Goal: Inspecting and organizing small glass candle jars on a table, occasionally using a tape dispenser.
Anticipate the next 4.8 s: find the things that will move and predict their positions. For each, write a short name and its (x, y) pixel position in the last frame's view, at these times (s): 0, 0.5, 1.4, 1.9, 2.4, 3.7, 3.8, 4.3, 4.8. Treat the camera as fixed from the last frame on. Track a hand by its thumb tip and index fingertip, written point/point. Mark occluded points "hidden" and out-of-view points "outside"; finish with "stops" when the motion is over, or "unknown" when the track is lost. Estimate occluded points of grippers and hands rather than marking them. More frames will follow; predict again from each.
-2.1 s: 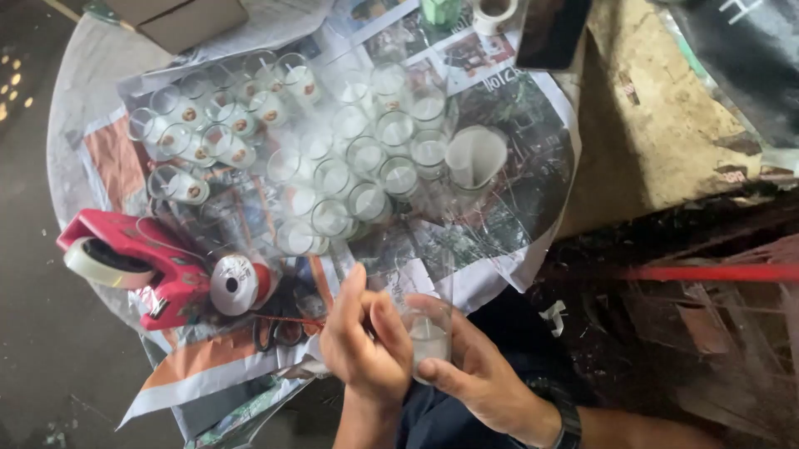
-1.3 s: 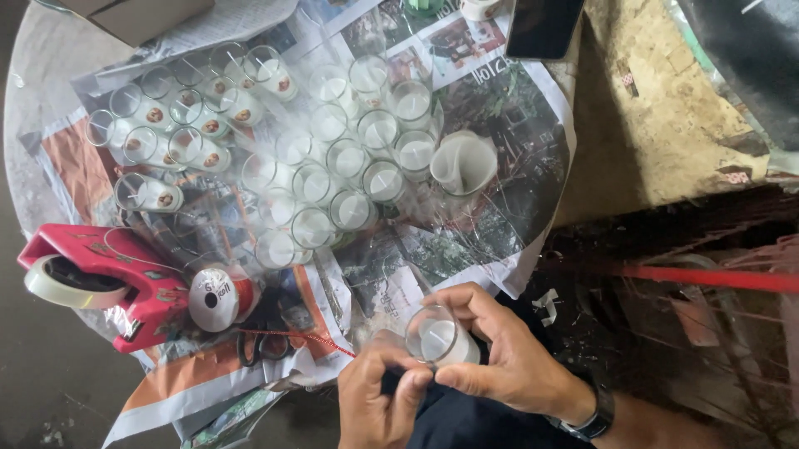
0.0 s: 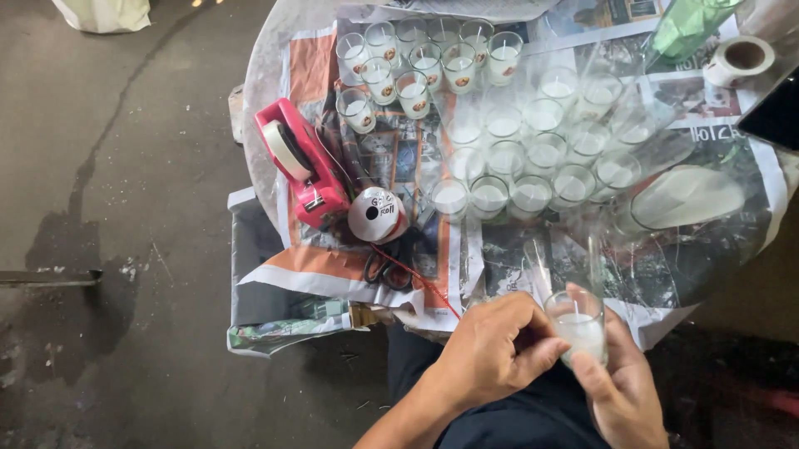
small glass candle jar with sticker: (577, 328) (593, 341) (597, 330) (588, 337) (600, 339) (583, 356) (581, 366) (578, 244) (590, 235)
clear cellophane sheet: (564, 274) (566, 287) (591, 276) (588, 286) (595, 279) (536, 327) (526, 328) (594, 229) hidden
left hand: (562, 345)/(546, 343) (304, 196)/(289, 204) (314, 218)/(308, 227) (427, 290)/(434, 294) (590, 353)/(565, 348) (600, 401)/(569, 329) (603, 416)/(578, 320) (600, 267)/(562, 231) (758, 216)/(736, 216)
right hand: (580, 353)/(575, 291) (615, 360)/(598, 300) (621, 341)/(588, 302) (608, 343)/(579, 306) (603, 359)/(606, 300) (640, 366)/(580, 342) (634, 359)/(569, 345) (709, 349)/(683, 296) (739, 222)/(790, 168)

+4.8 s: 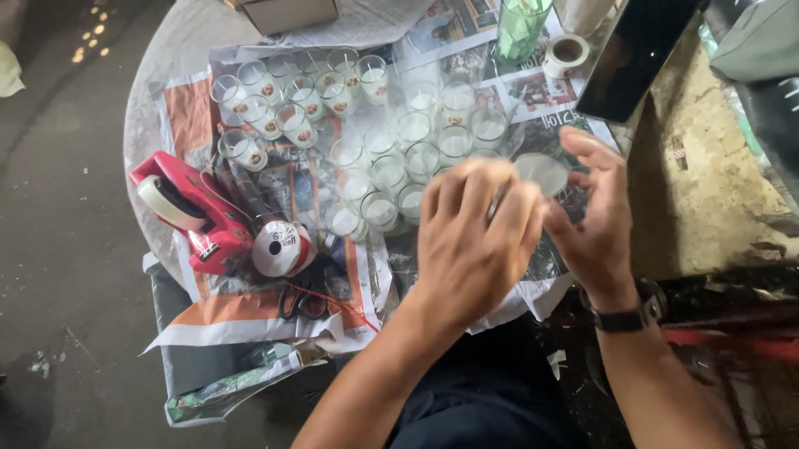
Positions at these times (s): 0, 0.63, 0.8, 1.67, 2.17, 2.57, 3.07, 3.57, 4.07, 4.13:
small glass candle jar with sticker: (372, 79) (372, 79) (372, 79) (362, 84) (311, 66) (505, 312) (427, 368) (426, 386) (421, 391) (421, 393)
clear cellophane sheet: hidden (530, 161) (443, 196) (304, 409) (287, 406) (331, 397) (357, 397) (347, 390) stops
left hand: (540, 192)/(524, 196) (520, 136)/(517, 142) (433, 139)/(431, 152) (274, 396)/(281, 403) (248, 387)/(254, 385) (313, 333)/(307, 341) (361, 323)/(349, 327) (359, 323)/(350, 322) (352, 322)/(342, 323) (351, 323)/(342, 323)
right hand: (541, 198)/(569, 146) (537, 168)/(534, 165) (538, 182)/(540, 159) (348, 81)/(356, 52) (371, 136)/(332, 85) (490, 319)/(467, 279) (435, 374)/(411, 326) (416, 403)/(406, 340) (409, 407)/(403, 344) (409, 407)/(402, 345)

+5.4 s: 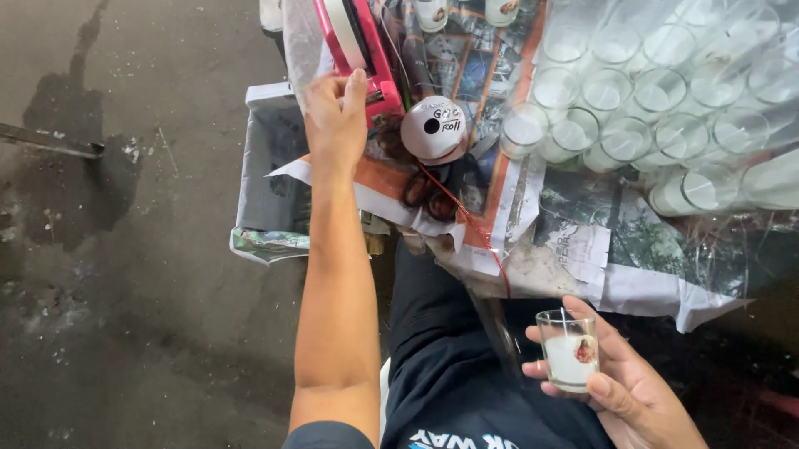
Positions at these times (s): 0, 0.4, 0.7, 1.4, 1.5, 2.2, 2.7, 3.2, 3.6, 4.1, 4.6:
small glass candle jar with sticker: (569, 353) (570, 348) (561, 346) (575, 376) (574, 367) (565, 344) (591, 340) (661, 359) (627, 343) (617, 348) (614, 339)
clear cellophane sheet: (512, 327) (510, 325) (502, 312) (536, 330) (532, 329) (550, 312) (571, 319) (598, 358) (578, 298) (608, 303) (650, 303)
left hand: (357, 73)/(365, 100) (366, 114)/(367, 126) (368, 136)/(363, 145) (595, 355)/(574, 351) (584, 349)/(577, 341) (612, 378)/(588, 315) (589, 376)/(592, 261) (551, 339)/(550, 348) (521, 242)/(517, 249) (555, 229)/(540, 232) (602, 250)/(576, 213)
right hand: (593, 378)/(569, 301) (595, 375)/(570, 299) (588, 368)/(560, 295) (603, 372)/(546, 292) (594, 365)/(546, 290) (561, 357)/(567, 281) (600, 366)/(589, 284) (685, 390)/(623, 314) (674, 352)/(625, 299) (660, 364)/(603, 304) (656, 351)/(601, 313)

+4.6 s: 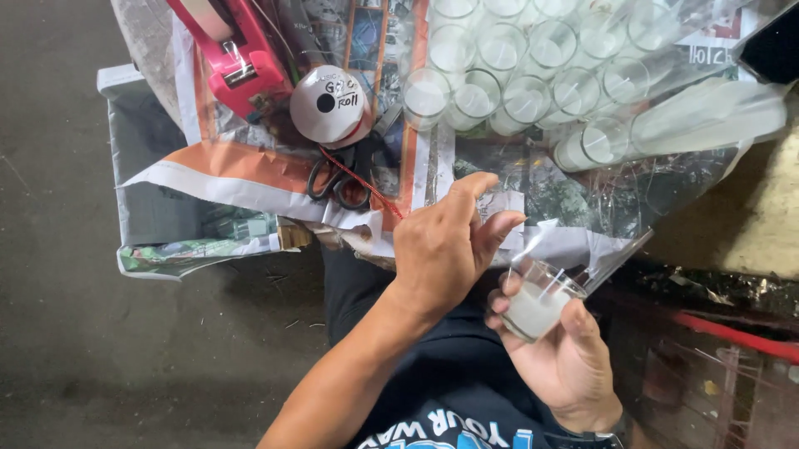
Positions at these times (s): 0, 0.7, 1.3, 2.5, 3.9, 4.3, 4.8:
small glass candle jar with sticker: (539, 303) (518, 283) (547, 280) (542, 258) (590, 265) (565, 255) (570, 260)
clear cellophane sheet: (568, 262) (561, 246) (559, 221) (527, 201) (589, 200) (561, 193) (565, 197)
left hand: (518, 215)/(488, 179) (539, 211)/(510, 170) (527, 286)/(507, 267) (528, 267)/(508, 266) (250, 86)/(250, 95) (286, 153)/(299, 168) (551, 281)/(524, 274)
right hand: (579, 310)/(525, 278) (558, 290)/(518, 249) (545, 296)/(533, 236) (542, 284)/(557, 223) (593, 280)/(585, 227) (580, 271)/(551, 230) (569, 281)/(567, 226)

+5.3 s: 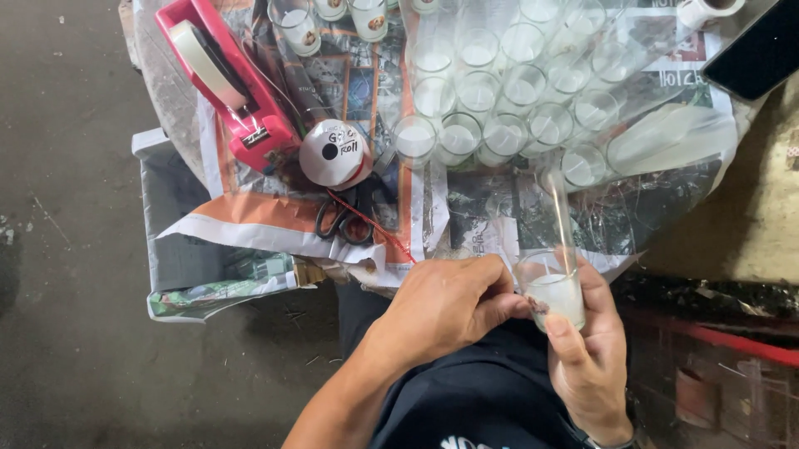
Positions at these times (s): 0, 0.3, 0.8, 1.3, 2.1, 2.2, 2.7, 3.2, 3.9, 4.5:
small glass candle jar with sticker: (552, 291) (552, 285) (555, 319) outside (496, 12) stops
small glass candle jar with sticker: (297, 27) (297, 27) (297, 27) (297, 27) (297, 27) (306, 22) (482, 192) (493, 218) (507, 248) (507, 248)
clear cellophane sheet: (537, 231) (525, 226) (513, 275) outside outside stops
clear cellophane sheet: hidden hidden hidden hidden hidden hidden hidden hidden (704, 130) outside
left hand: (526, 304)/(494, 298) (536, 300)/(499, 293) (560, 372)/(526, 294) outside outside outside (458, 211)/(453, 220) (638, 205)/(637, 191) (675, 127)/(683, 120) outside
right hand: (556, 316)/(560, 258) (567, 311)/(549, 253) (605, 329)/(542, 303) (632, 308)/(561, 261) (656, 282)/(603, 248) (655, 283)/(602, 247) (741, 270)/(732, 233) (746, 198)/outside (706, 142)/(708, 110) (743, 143)/(757, 126)

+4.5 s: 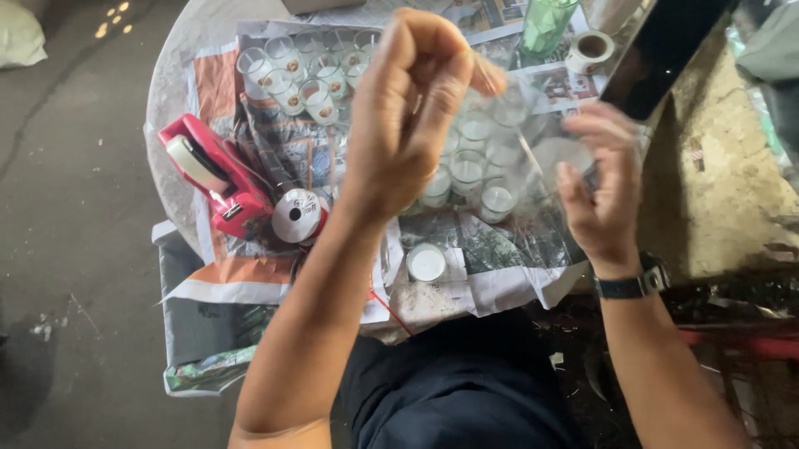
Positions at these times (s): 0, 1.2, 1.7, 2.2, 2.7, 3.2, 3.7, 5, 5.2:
small glass candle jar with sticker: (426, 264) (452, 276) (454, 309) (433, 312) (429, 324) (427, 339) (426, 342) (440, 360) (442, 356)
clear cellophane sheet: (499, 143) (396, 302) (406, 312) (399, 346) (394, 338) (387, 325) (387, 327) (402, 356) (401, 353)
left hand: (467, 69)/(472, 73) (358, 281)/(358, 282) (383, 280)/(376, 290) (386, 273)/(384, 287) (385, 279)/(380, 286) (378, 278)/(377, 280) (381, 278)/(379, 281) (207, 204)/(221, 211) (226, 223)/(235, 231)
right hand: (569, 158)/(575, 144) (487, 285)/(466, 234) (455, 312)/(446, 260) (470, 321)/(436, 270) (440, 347)/(431, 283) (445, 362)/(430, 294) (442, 362)/(431, 295) (457, 383)/(440, 311) (458, 379)/(442, 309)

